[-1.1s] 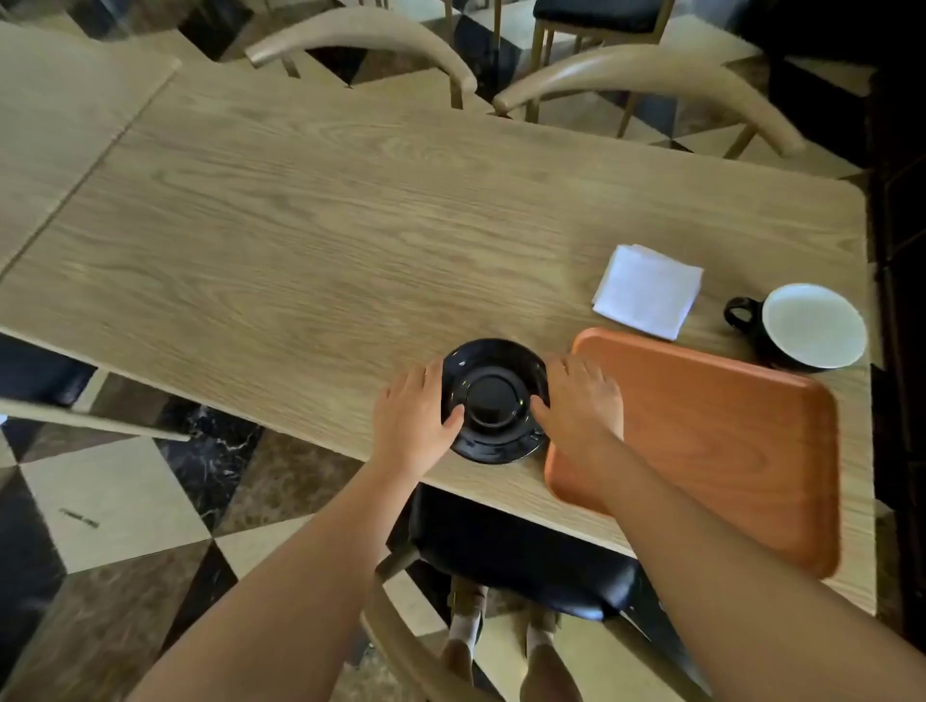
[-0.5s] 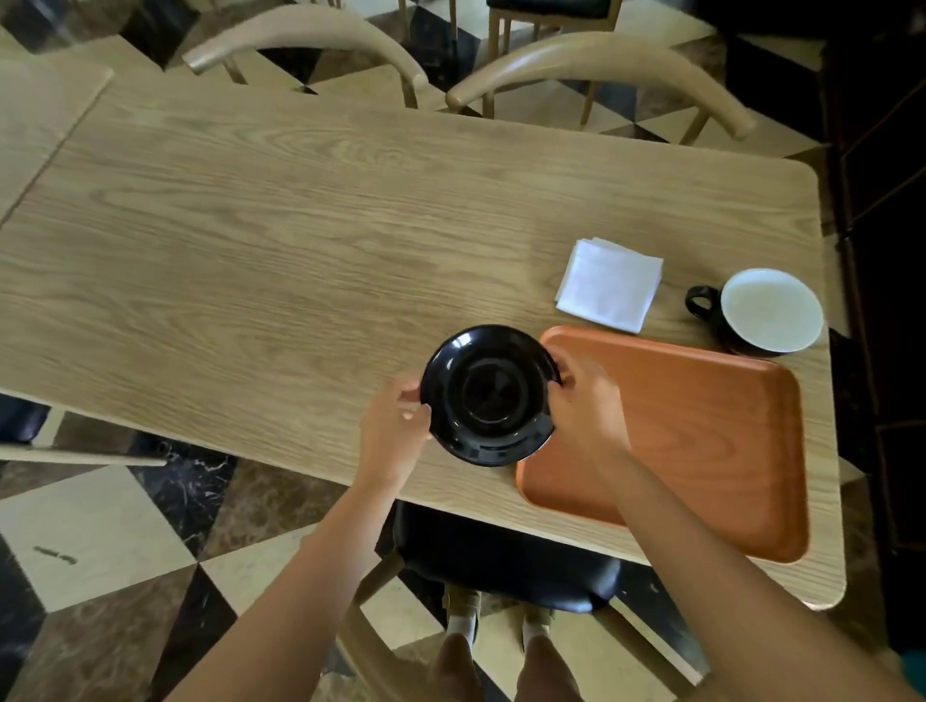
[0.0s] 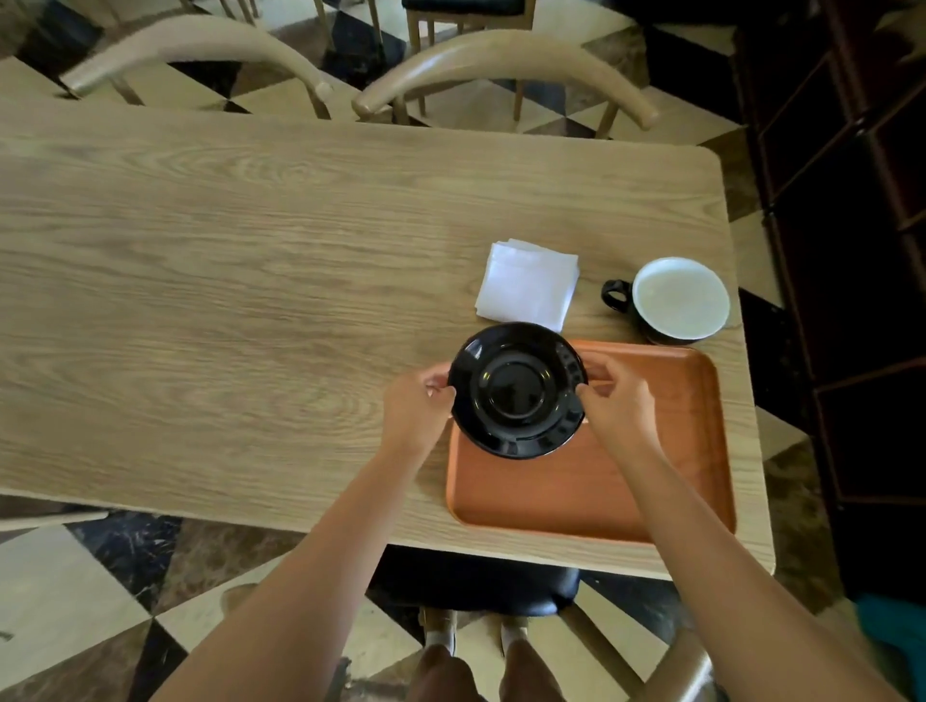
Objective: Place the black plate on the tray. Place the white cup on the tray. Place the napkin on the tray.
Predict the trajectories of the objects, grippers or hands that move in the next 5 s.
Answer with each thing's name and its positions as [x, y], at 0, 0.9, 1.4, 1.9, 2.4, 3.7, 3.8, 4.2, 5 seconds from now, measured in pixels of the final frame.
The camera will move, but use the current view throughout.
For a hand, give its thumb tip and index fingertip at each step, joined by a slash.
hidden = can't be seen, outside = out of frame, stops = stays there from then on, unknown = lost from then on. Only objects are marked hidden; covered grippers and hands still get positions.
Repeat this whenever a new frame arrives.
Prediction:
black cup with white interior: [677, 301] [677, 301] [677, 301] [676, 300] [699, 350] [697, 368] stops
white folded napkin: [528, 285] [528, 285] [528, 285] [528, 285] [528, 285] [528, 285] [528, 285] [529, 284] [541, 262]
left hand: [446, 393]/[461, 365] [447, 376]/[443, 362] [614, 345]/[631, 287] [644, 334]/[636, 310] [660, 391]/[651, 367] [585, 341]/[591, 294] [546, 317]/[545, 266] [512, 306]/[517, 267] [526, 257]/[525, 256]
right hand: [580, 386]/[570, 356] [584, 389]/[575, 367] [699, 361]/[704, 319] [694, 361]/[708, 341] [720, 402]/[738, 386] [671, 348]/[680, 318] [615, 321]/[623, 274] [541, 311]/[548, 263] [550, 290]/[557, 253]

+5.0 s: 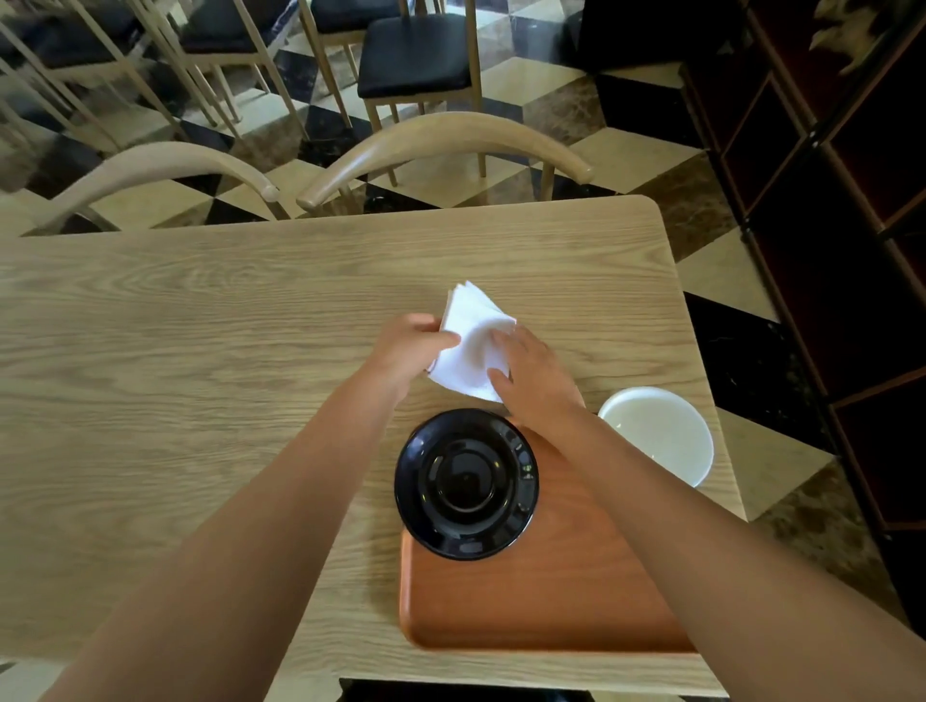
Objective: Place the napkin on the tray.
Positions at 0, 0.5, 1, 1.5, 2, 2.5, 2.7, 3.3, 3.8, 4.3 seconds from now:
black saucer plate: [466, 482] [466, 482] [466, 482] [466, 482] [466, 482] [466, 482] [465, 483] [470, 514] stops
white folded napkin: [472, 343] [536, 450] [630, 583] [633, 581] [631, 581] [637, 589] stops
left hand: [456, 339]/[455, 340] [483, 460]/[496, 450] [587, 609]/[595, 582] [589, 618]/[597, 582] [601, 626]/[600, 572] [483, 602]/[466, 540] [464, 606]/[448, 541] [466, 652]/[451, 585] [538, 539]/[517, 481] [618, 460]/[600, 422]
right hand: [491, 367]/[495, 326] [597, 446]/[594, 401] [683, 605]/[661, 577] [687, 625]/[671, 587] [667, 638]/[661, 574] [530, 582]/[522, 525] [513, 576]/[507, 530] [524, 626]/[516, 574] [603, 526]/[598, 491] [686, 456]/[686, 418]

